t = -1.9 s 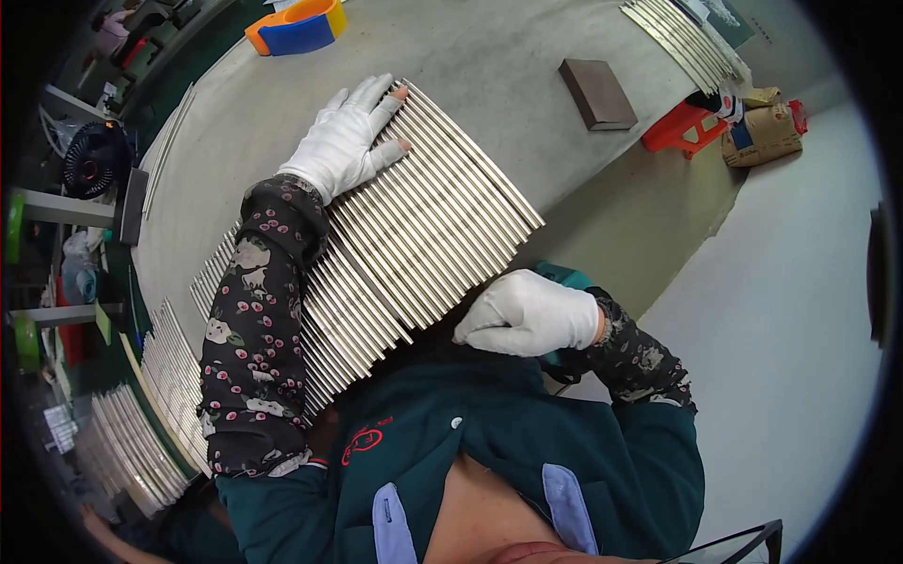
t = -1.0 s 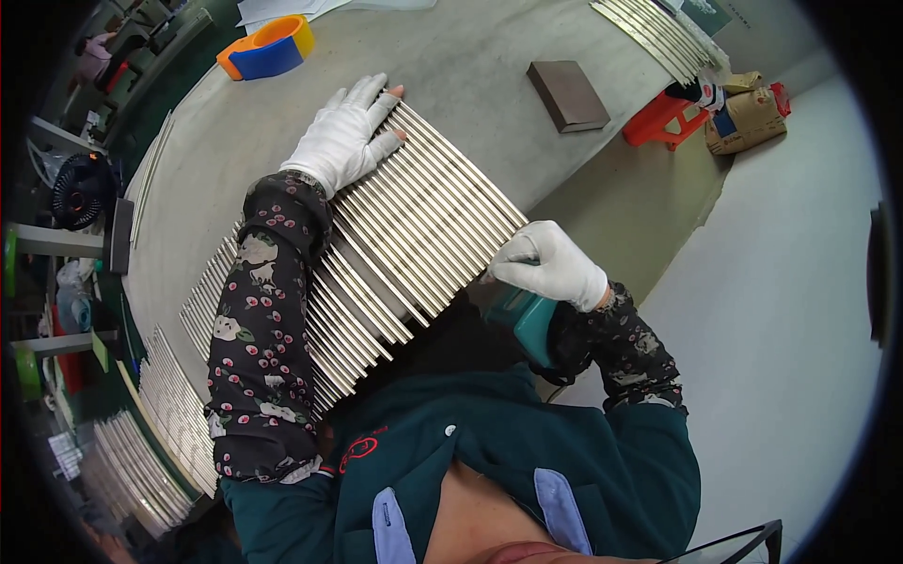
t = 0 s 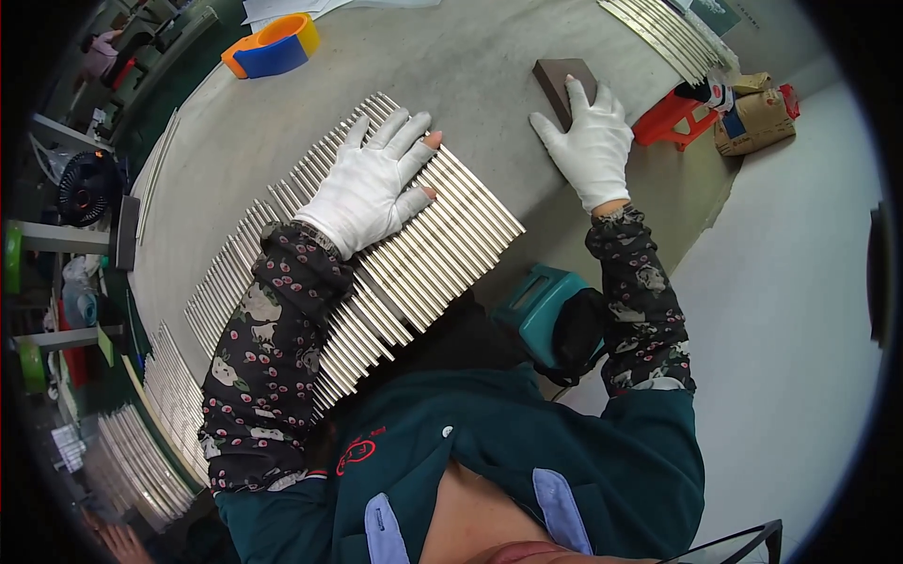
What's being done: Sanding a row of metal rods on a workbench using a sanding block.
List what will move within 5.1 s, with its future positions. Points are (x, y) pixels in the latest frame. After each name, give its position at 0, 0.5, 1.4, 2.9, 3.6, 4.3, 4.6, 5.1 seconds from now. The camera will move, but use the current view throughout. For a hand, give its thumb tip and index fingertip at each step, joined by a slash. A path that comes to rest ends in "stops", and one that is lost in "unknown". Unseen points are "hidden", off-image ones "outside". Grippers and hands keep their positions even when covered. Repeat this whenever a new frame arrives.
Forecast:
brown sanding block: (567, 89) (567, 88) (606, 218) (571, 245) (547, 251) (541, 293) (536, 290) (487, 318)
row of shiny metal rods: (367, 247) (365, 247) hidden (373, 241) (370, 242) (347, 267) (350, 265) (355, 268)
right hand: (537, 120)/(575, 82) (553, 104)/(575, 75) (576, 249)/(592, 202) (556, 276)/(570, 222) (543, 282)/(542, 232) (539, 318)/(541, 271) (538, 316)/(542, 265) (491, 346)/(486, 298)

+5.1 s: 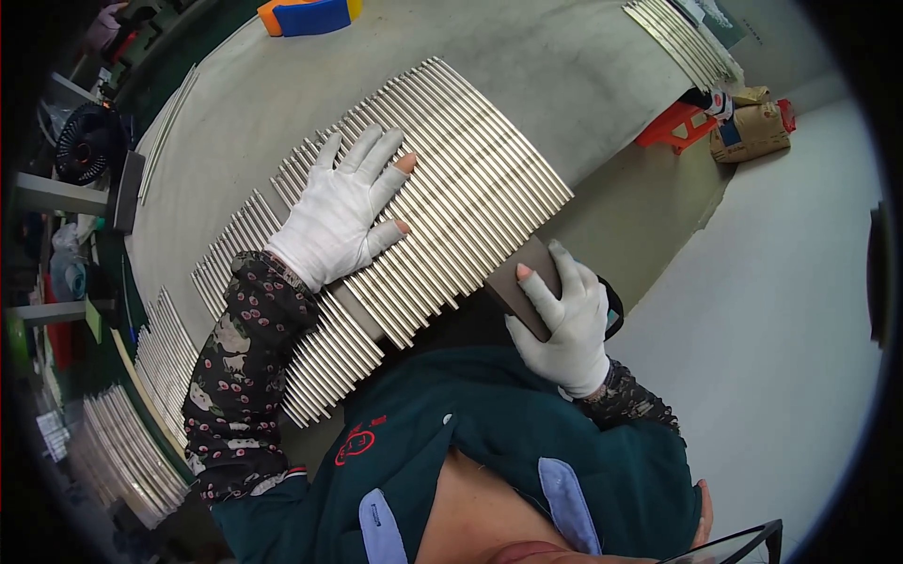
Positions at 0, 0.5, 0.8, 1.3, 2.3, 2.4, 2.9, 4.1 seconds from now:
brown sanding block: (526, 285) (582, 264) (547, 246) (602, 253) (492, 310) (483, 306) (547, 232) (576, 254)
row of shiny metal rods: (388, 233) (397, 227) (388, 226) (384, 233) (375, 229) (375, 230) (360, 227) (392, 203)
left hand: (411, 229)/(407, 155) (430, 238)/(442, 157) (440, 239)/(455, 162) (438, 227)/(448, 155) (328, 165)/(325, 116) (329, 166)/(326, 116) (362, 169)/(356, 117) (491, 171)/(504, 119)
right hand: (518, 318)/(523, 267) (565, 304)/(582, 243) (543, 283)/(547, 221) (596, 283)/(598, 233) (491, 343)/(491, 298) (486, 339)/(482, 290) (529, 270)/(533, 226) (558, 279)/(578, 238)

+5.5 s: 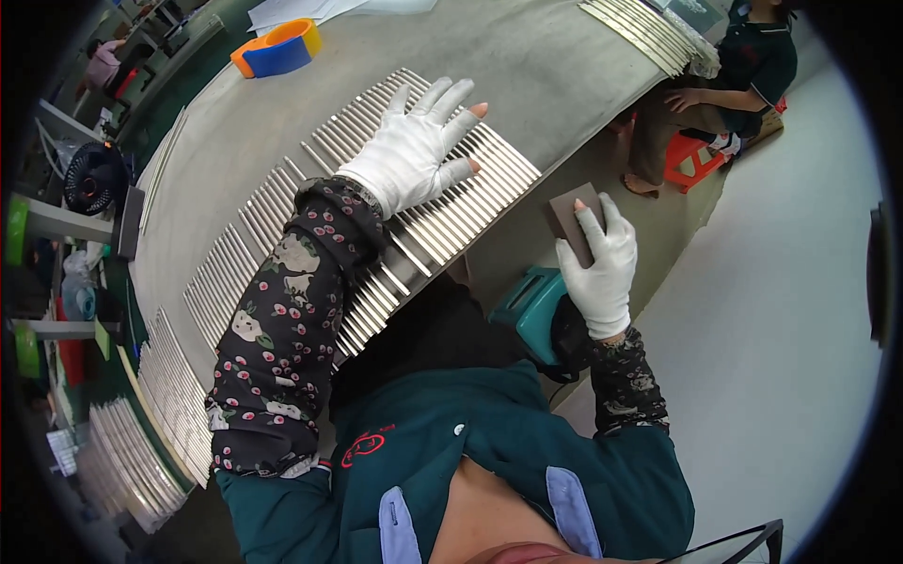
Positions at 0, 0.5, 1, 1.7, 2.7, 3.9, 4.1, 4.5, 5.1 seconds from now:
brown sanding block: (578, 223) (571, 241) (533, 265) (492, 244) (538, 309) (552, 232) (500, 275) (518, 260) (463, 306)
row of shiny metal rods: (374, 211) (362, 239) (368, 235) (367, 240) (370, 240) (371, 225) (357, 232) (344, 248) (365, 231)
left hand: (480, 170)/(479, 111) (355, 300)/(360, 209) (404, 265)/(419, 188) (420, 275)/(430, 189) (422, 270)/(429, 188) (360, 172)/(351, 119) (350, 184)/(337, 115) (281, 321)/(279, 253) (337, 274)/(341, 200)
right hand: (566, 246)/(582, 207) (560, 262)/(574, 221) (527, 295)/(532, 245) (486, 274)/(478, 221) (532, 331)/(527, 284) (527, 269)/(533, 221) (500, 302)/(495, 252) (511, 285)/(512, 235) (468, 340)/(452, 286)

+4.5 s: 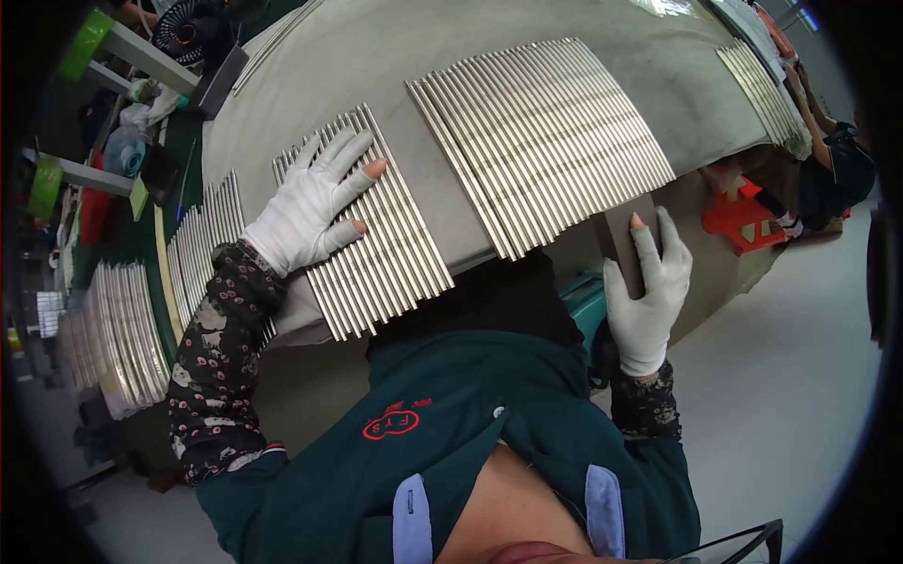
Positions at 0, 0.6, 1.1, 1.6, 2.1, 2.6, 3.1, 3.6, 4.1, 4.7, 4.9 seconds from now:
brown sanding block: (629, 243) (574, 268) (527, 218) (571, 289) (554, 226) (563, 260) (597, 274) (563, 248) (563, 289) (560, 265) (586, 269)
row of shiny metal rods: (466, 176) (490, 167) (487, 173) (486, 173) (487, 173) (488, 173) (488, 172) (490, 171) (489, 168) (494, 164) (495, 163)
left hand: (368, 231)/(389, 159) (449, 200)/(473, 131) (454, 208)/(482, 131) (457, 211)/(483, 131) unknown
right hand: (611, 266)/(636, 217) (562, 306)/(577, 243) (522, 265)/(524, 208) (558, 325)/(563, 271) (545, 266)/(552, 210) (544, 290)/(548, 235) (578, 316)/(590, 262) (542, 278)/(548, 224) (550, 328)/(560, 280) (549, 305)/(562, 254) (565, 304)/(582, 257)

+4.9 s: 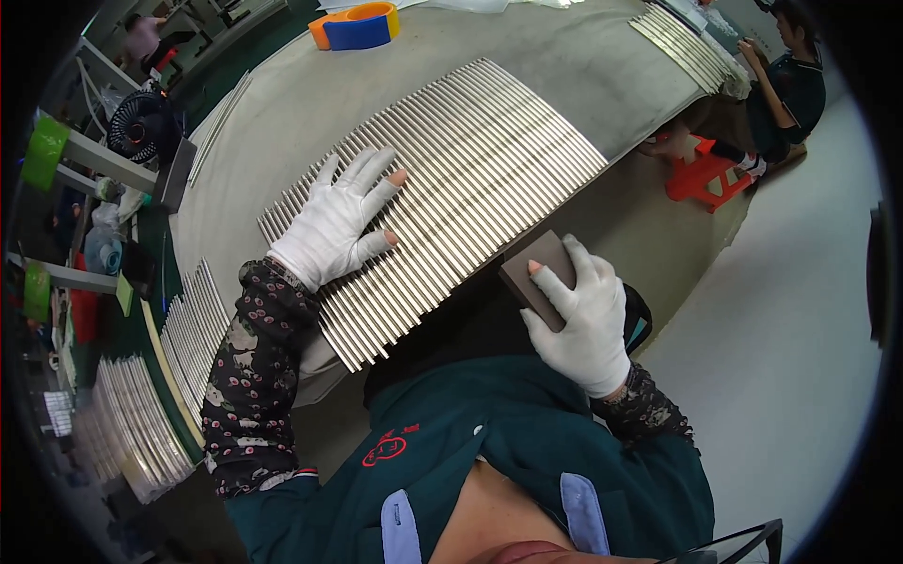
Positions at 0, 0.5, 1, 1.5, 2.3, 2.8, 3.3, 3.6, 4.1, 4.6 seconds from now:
brown sanding block: (540, 276) (552, 244) (602, 247) (552, 240) (670, 166) (655, 208) (640, 215) (547, 241) (606, 200) (535, 249)
row of shiny metal rods: (430, 200) (439, 192) (441, 180) (451, 174) (450, 176) (457, 180) (444, 194) stops
left hand: (401, 245)/(406, 169) (461, 211)/(464, 140) (548, 175)/(548, 124) (569, 155)/(564, 115) (567, 149)/(565, 117) (555, 156)/(564, 93) (436, 213)/(449, 148) (477, 183)/(480, 124) (484, 178)/(485, 119) (490, 176)/(488, 118)
right hand: (530, 314)/(532, 266) (545, 289)/(549, 239) (590, 281)/(600, 239) (559, 280)/(564, 228) (644, 189)/(660, 157) (640, 225)/(657, 192) (622, 239)/(640, 200) (555, 270)/(560, 222) (574, 241)/(590, 196) (552, 262)/(560, 213)

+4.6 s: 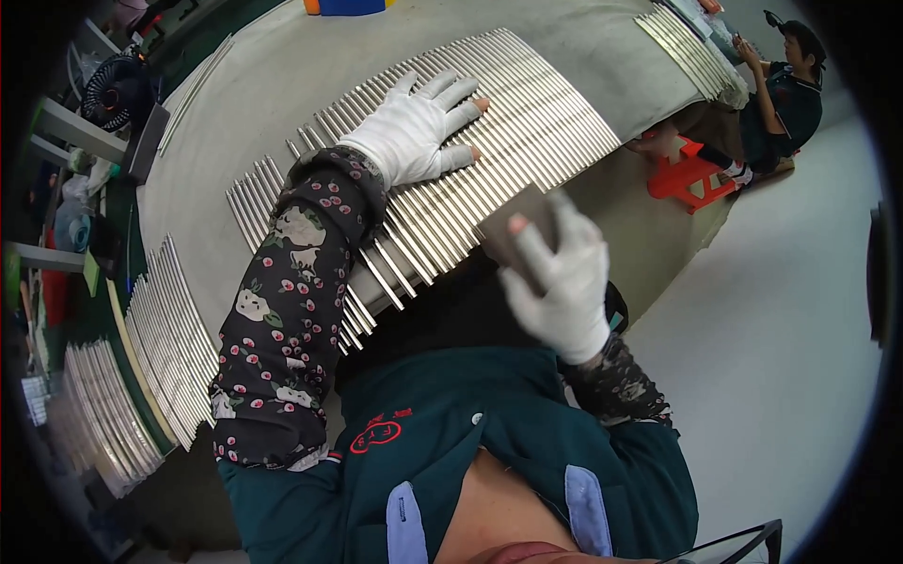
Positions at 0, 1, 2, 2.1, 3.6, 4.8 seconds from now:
brown sanding block: (519, 237) (469, 292) (438, 332) (433, 332) (488, 270) (590, 227)
left hand: (475, 157)/(476, 98) (405, 213)/(410, 138) (339, 148)/(324, 93) (319, 139)/(298, 97) (401, 208)/(403, 135) (412, 290)/(425, 198)
right hand: (535, 251)/(548, 201) (471, 330)/(461, 283) (446, 350)/(417, 369) (444, 342)/(413, 363) (520, 270)/(504, 262) (573, 255)/(608, 208)

